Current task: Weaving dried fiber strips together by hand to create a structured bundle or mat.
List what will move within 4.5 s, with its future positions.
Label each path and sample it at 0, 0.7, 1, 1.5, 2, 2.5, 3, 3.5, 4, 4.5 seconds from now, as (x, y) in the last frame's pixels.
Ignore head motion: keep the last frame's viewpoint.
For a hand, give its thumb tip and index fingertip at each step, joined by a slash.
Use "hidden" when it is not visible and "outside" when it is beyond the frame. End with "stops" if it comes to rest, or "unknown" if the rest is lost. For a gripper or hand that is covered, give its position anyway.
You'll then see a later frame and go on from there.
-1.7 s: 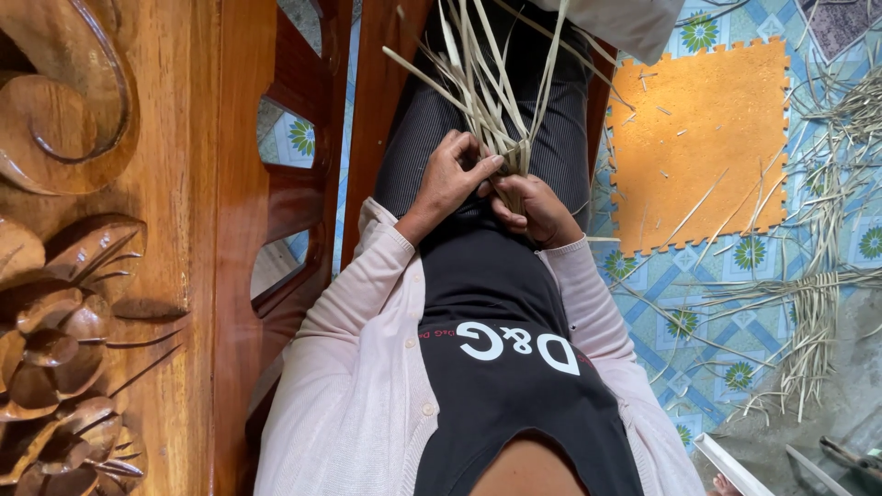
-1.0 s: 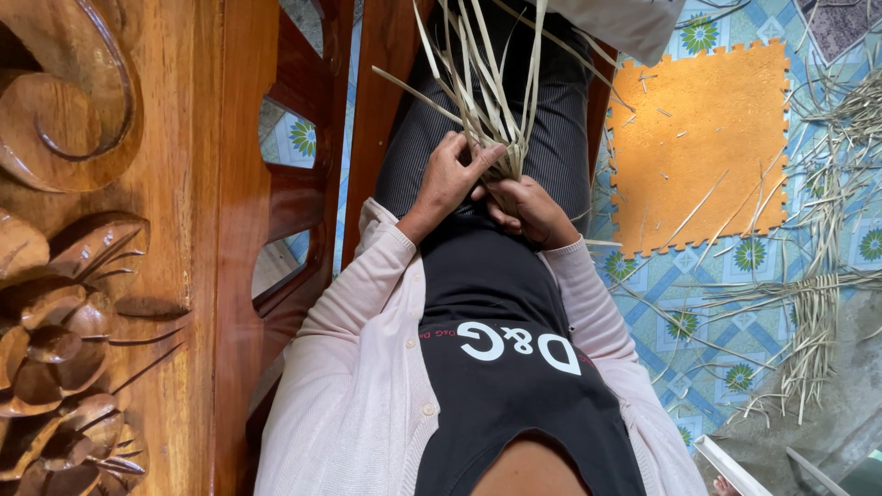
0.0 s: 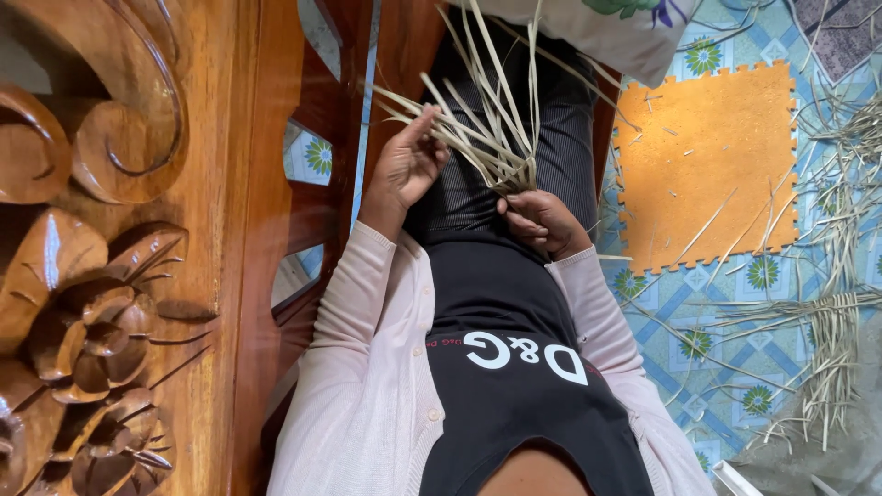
partly woven bundle of dried fiber strips: (511, 174) (519, 165) (516, 166) (510, 170) (508, 173) (504, 153) (482, 160) stops
left hand: (432, 107)/(442, 112) (500, 174)/(477, 143) (501, 174)/(478, 144) (506, 171)/(477, 147) (503, 168)/(474, 148) (476, 158)/(462, 138) (455, 163)/(447, 160) (475, 166)/(459, 143) (486, 170)/(469, 148) (493, 164)/(496, 150)
right hand: (510, 200)/(499, 210) (514, 186)/(501, 195) (508, 189)/(498, 196) (498, 193)/(493, 197) (486, 193)/(494, 223) (519, 181)/(524, 185) (506, 176)/(508, 162) (502, 177)/(503, 163) (497, 175)/(502, 162) (499, 180)/(501, 180)

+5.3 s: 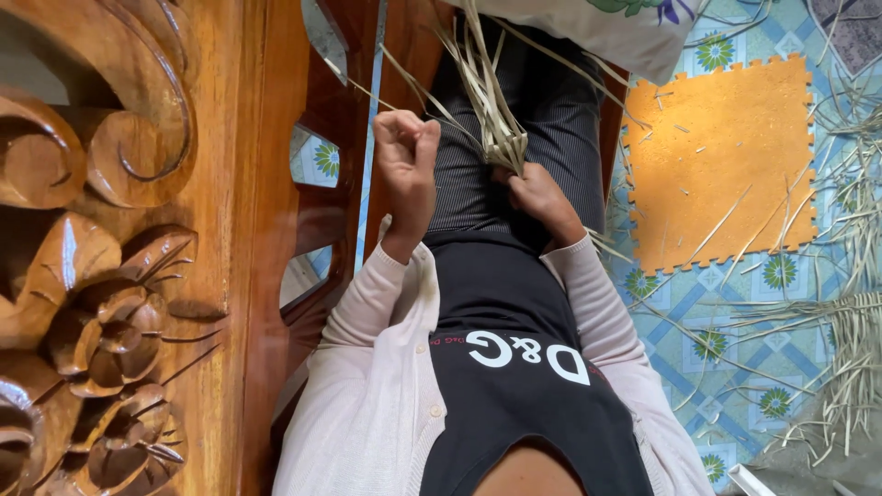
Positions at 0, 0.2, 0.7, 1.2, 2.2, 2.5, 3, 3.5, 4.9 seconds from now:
partly woven bundle of dried fiber strips: (504, 149) (506, 149) (506, 152) (498, 163) (492, 167) (491, 167) (487, 171) (496, 153) (484, 156)
left hand: (432, 123)/(417, 135) (469, 136)/(466, 131) (479, 142)/(480, 135) (482, 149)/(471, 134) (490, 156)/(469, 134) (476, 143)/(465, 129) (488, 149)/(453, 116) (515, 183)/(517, 188) (653, 434)/(655, 397)
right hand: (508, 176)/(499, 183) (506, 175)/(495, 181) (509, 185)/(493, 183) (495, 186)/(483, 183) (501, 195)/(497, 190) (497, 195)/(502, 193) (498, 201)/(499, 192) (503, 193)/(492, 189) (486, 190)/(494, 194)

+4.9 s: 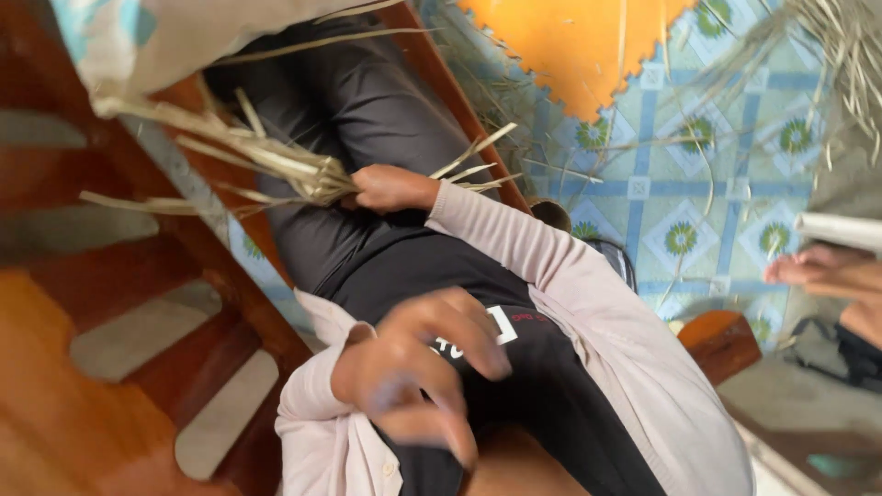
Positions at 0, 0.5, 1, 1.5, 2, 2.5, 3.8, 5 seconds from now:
left hand: (466, 446)/(451, 407) (256, 209)/(251, 201) (307, 193)/(282, 186) (296, 192)/(273, 187) (296, 198)/(276, 188) (318, 188)/(285, 177) (308, 192)/(300, 184) (303, 193)/(260, 178)
right hand: (347, 207)/(361, 201) (358, 203)/(343, 202) (351, 207)/(333, 200) (356, 204)/(351, 197) (363, 202)/(366, 194) (366, 205)/(364, 198) (363, 200)/(366, 196) (356, 204)/(336, 197)

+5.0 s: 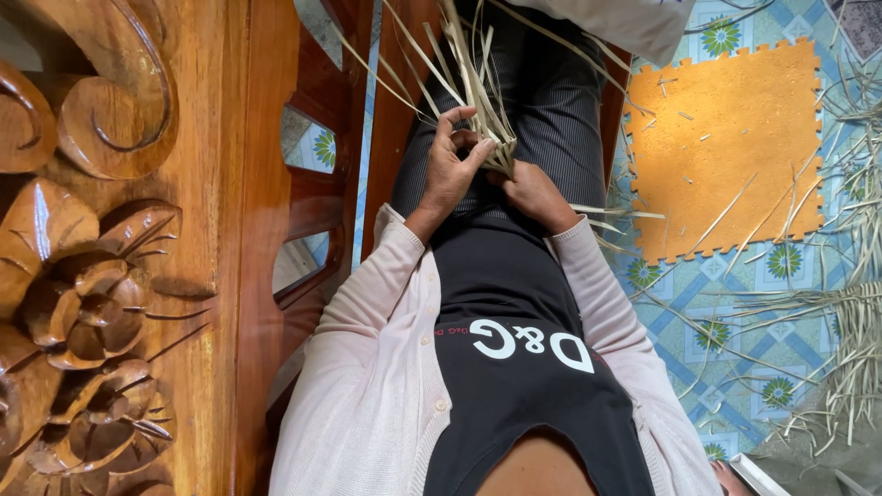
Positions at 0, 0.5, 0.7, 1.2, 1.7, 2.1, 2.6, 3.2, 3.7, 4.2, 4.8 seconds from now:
partly woven bundle of dried fiber strips: (498, 152) (498, 149) (499, 150) (498, 150) (506, 147) (506, 149) (500, 154) (498, 150) (497, 153) (501, 147) (542, 132)
left hand: (492, 141)/(473, 105) (468, 127)/(467, 106) (481, 142)/(472, 107) (477, 134)/(479, 119) (498, 147)/(490, 124) (502, 146)/(496, 130) (496, 140)/(490, 140) (466, 121)/(462, 96) (496, 139)/(473, 99) (464, 123)/(467, 100) (452, 125)/(469, 131)
right hand: (505, 181)/(489, 164) (504, 180)/(487, 160) (502, 180)/(485, 161) (502, 179)/(485, 160) (506, 181)/(484, 160) (508, 179)/(489, 167) (507, 181)/(510, 179) (508, 177)/(504, 168) (507, 179)/(506, 175) (504, 175)/(491, 160) (553, 143)/(515, 174)

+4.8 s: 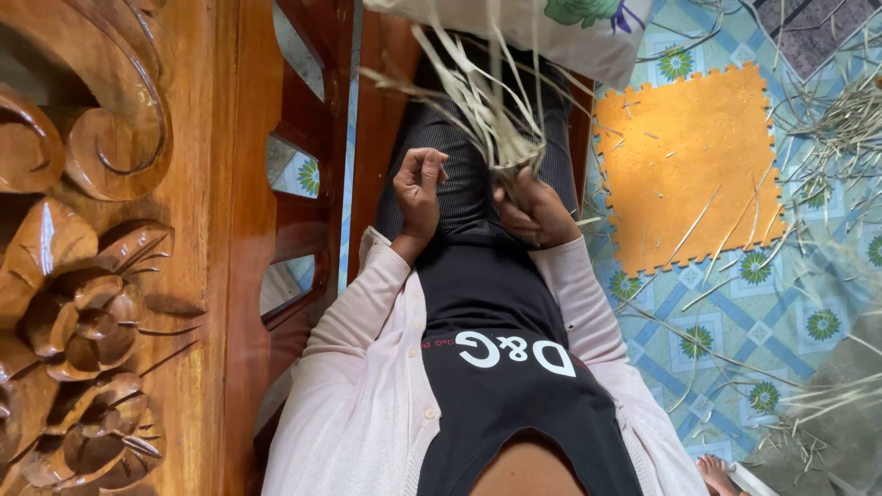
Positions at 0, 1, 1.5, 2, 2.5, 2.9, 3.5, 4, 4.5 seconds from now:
partly woven bundle of dried fiber strips: (514, 156) (508, 176) (510, 174) (503, 170) (512, 167) (515, 165) (474, 184) (480, 179) (452, 158)
left hand: (430, 152)/(446, 157) (496, 162)/(493, 164) (502, 167)/(501, 161) (475, 146)/(487, 153) (497, 175)/(496, 169) (483, 169)/(484, 147) (472, 157)/(448, 116) (445, 116)/(441, 90) (401, 95)/(408, 90)
right hand: (524, 166)/(492, 195) (530, 175)/(528, 225) (529, 174)/(514, 211) (531, 171)/(515, 210) (538, 172)/(504, 203) (515, 176)/(486, 194) (468, 207)/(455, 228) (483, 194)/(462, 218) (482, 213)/(479, 204)

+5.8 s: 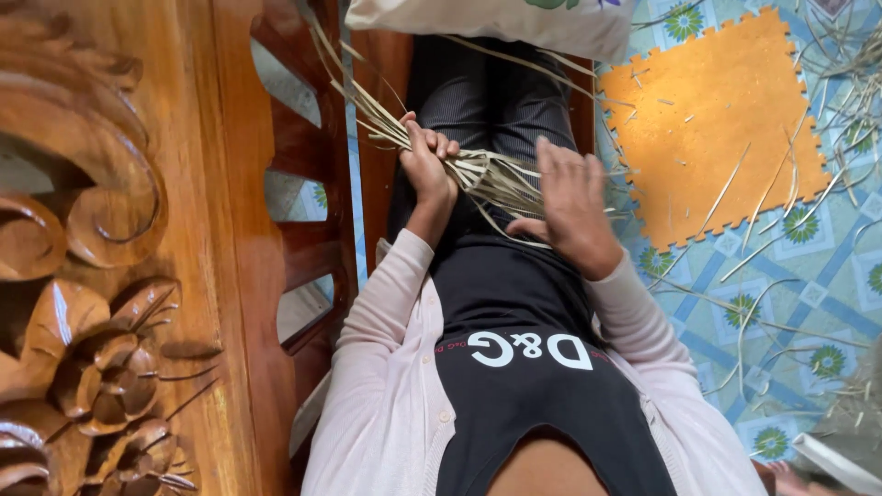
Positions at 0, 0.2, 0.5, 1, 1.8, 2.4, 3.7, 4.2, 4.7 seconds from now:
partly woven bundle of dried fiber strips: (475, 172) (492, 171) (544, 163) (571, 170) (533, 160) (506, 134) stops
single dried fiber strip: hidden hidden hidden hidden hidden hidden (582, 27) (540, 68) (529, 95)
left hand: (407, 122)/(412, 112) (437, 117)/(440, 101) (514, 127)/(511, 103) (566, 170)/(552, 92) (495, 173)/(552, 125) (458, 80)/(465, 75) (520, 63)/(535, 60) (550, 90)/(549, 91) (487, 49)/(487, 50)
right hand: (506, 232)/(539, 139) (480, 208)/(511, 118) (497, 183)/(594, 120) (534, 179)/(541, 162) (555, 175)/(553, 145) (507, 172)/(529, 106) (575, 56)/(563, 44) (552, 113)/(547, 118) (694, 167)/(685, 170)

